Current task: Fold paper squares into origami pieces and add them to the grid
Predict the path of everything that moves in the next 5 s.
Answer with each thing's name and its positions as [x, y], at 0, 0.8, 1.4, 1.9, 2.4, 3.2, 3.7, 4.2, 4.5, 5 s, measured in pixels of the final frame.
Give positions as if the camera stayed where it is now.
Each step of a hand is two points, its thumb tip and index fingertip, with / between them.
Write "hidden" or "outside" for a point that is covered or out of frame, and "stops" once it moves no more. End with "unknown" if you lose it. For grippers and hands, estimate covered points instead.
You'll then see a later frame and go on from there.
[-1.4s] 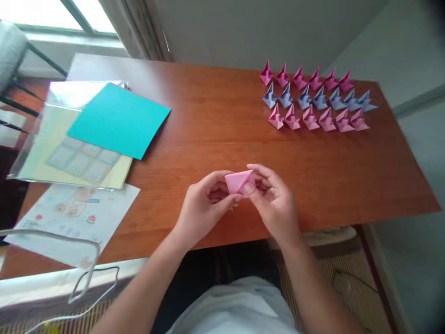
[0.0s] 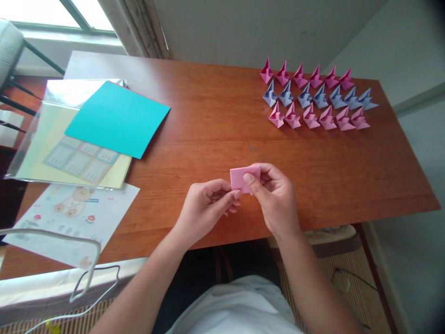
pink folded origami paper: [244, 179] [246, 186] [247, 185] [250, 185] [254, 188] [253, 189] stops
left hand: [246, 197]/[240, 200] [245, 199]/[236, 180] [252, 208]/[240, 176] [242, 196]/[239, 192] [242, 199]/[244, 199] [241, 199]/[243, 191] [239, 198]/[244, 191] [236, 197]/[243, 193] [236, 197]/[243, 194] [244, 202]/[241, 195]
right hand: [244, 177]/[247, 173] [245, 181]/[245, 177] [249, 179]/[250, 166] [252, 182]/[254, 176] [251, 183]/[250, 179] [254, 177]/[254, 176] [252, 177]/[251, 173] [252, 177]/[251, 174] [253, 175]/[252, 176] [252, 175]/[252, 181]

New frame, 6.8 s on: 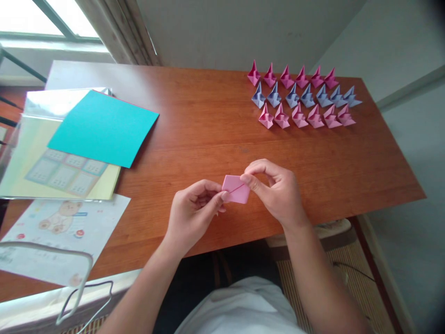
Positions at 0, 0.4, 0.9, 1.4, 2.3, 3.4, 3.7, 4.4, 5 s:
pink folded origami paper: [236, 188] [224, 177] [225, 179] [223, 177] [224, 185] [226, 196] [223, 194] [226, 202] [225, 190]
left hand: [231, 196]/[225, 198] [221, 186]/[216, 187] [228, 192]/[225, 191] [227, 189]/[223, 195] [232, 198]/[227, 195] [226, 191]/[227, 202] [221, 186]/[224, 202] [225, 191]/[229, 191] [231, 197]/[226, 200]
right hand: [243, 176]/[246, 180] [250, 173]/[240, 171] [236, 180]/[232, 181] [238, 179]/[233, 182] [234, 175]/[229, 180] [225, 181]/[224, 188] [226, 184]/[228, 192] [227, 191]/[227, 199] [233, 183]/[233, 189]

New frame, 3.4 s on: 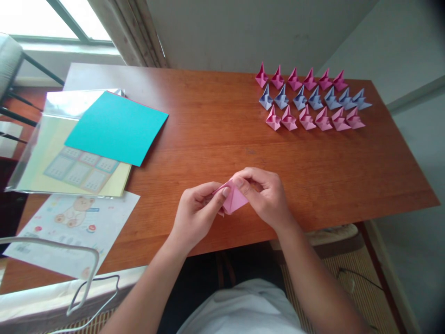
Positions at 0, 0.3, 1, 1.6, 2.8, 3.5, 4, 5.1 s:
pink folded origami paper: [234, 196] [231, 193] [234, 202] [232, 190] stops
left hand: [234, 191]/[234, 202] [229, 185]/[231, 202] [233, 191]/[236, 192] [238, 197]/[233, 200] [235, 194]/[233, 195] [225, 187]/[224, 187] [226, 196]/[229, 195] [224, 194]/[228, 192]
right hand: [233, 181]/[232, 188] [234, 184]/[235, 192] [234, 191]/[234, 199] [240, 183]/[240, 189] [238, 184]/[237, 188] [239, 182]/[235, 184] [238, 187]/[232, 191] [241, 189]/[237, 192]

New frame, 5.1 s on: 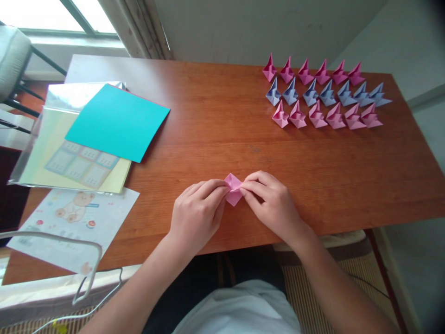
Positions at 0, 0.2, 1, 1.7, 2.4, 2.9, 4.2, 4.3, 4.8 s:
left hand: [225, 194]/[230, 192] [224, 189]/[229, 185] [224, 185]/[230, 180] [223, 183]/[228, 176] [224, 183]/[229, 178] [224, 184]/[229, 177] [260, 220]/[240, 186] [261, 220]/[241, 186] [261, 220]/[244, 184]
right hand: [244, 189]/[239, 192] [242, 186]/[238, 187] [237, 182]/[237, 187] [236, 178]/[237, 185] [236, 178]/[236, 184] [236, 174]/[239, 179] [230, 173]/[238, 177] stops

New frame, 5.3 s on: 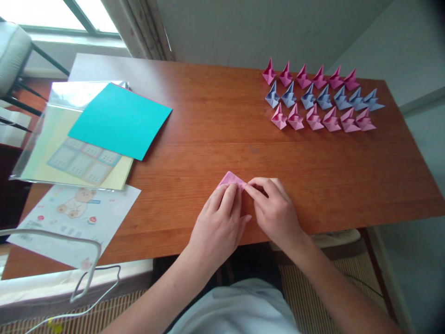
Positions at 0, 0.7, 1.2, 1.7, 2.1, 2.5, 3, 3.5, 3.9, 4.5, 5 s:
pink folded origami paper: [232, 182] [231, 187] [232, 186] [233, 186] [233, 184] [234, 184] [232, 185] [230, 185] [227, 188] [233, 200] [234, 189]
left hand: [248, 215]/[241, 189] [223, 214]/[221, 188] [227, 214]/[225, 187] [239, 215]/[229, 190] [241, 216]/[234, 189] [240, 212]/[233, 187] [229, 207]/[228, 187] [224, 200]/[227, 185] [224, 190]/[225, 188] [228, 190]/[233, 180] [220, 198]/[232, 188]
right hand: [255, 195]/[241, 184] [258, 198]/[243, 184] [256, 199]/[242, 185] [256, 198]/[242, 184] [258, 198]/[243, 184] [255, 190]/[248, 180] [239, 183]/[247, 188] [237, 197]/[237, 200] [225, 215]/[222, 211] [242, 192]/[237, 189] [243, 183]/[239, 184]

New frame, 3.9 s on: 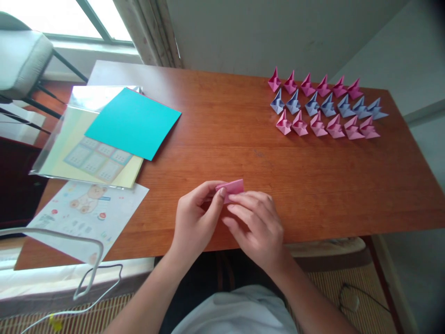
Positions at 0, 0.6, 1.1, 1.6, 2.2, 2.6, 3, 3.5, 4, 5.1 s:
pink folded origami paper: [232, 189] [237, 202] [238, 191] [239, 191] [239, 190] [239, 189] [239, 189] [238, 188] [239, 186] [238, 183]
left hand: [229, 191]/[230, 189] [233, 192]/[238, 182] [224, 200]/[237, 190] [229, 201]/[236, 195] [235, 202]/[236, 196] [234, 200]/[236, 195] [233, 201]/[238, 195] [232, 200]/[238, 193] [231, 198]/[238, 193] [231, 183]/[234, 185]
right hand: [229, 216]/[227, 212] [246, 194]/[241, 192] [247, 185]/[243, 186] [251, 191]/[239, 190] [253, 197]/[244, 195] [247, 202]/[244, 195] [249, 199]/[243, 194] [250, 196]/[245, 195] [250, 195]/[243, 196] [245, 182]/[242, 186]

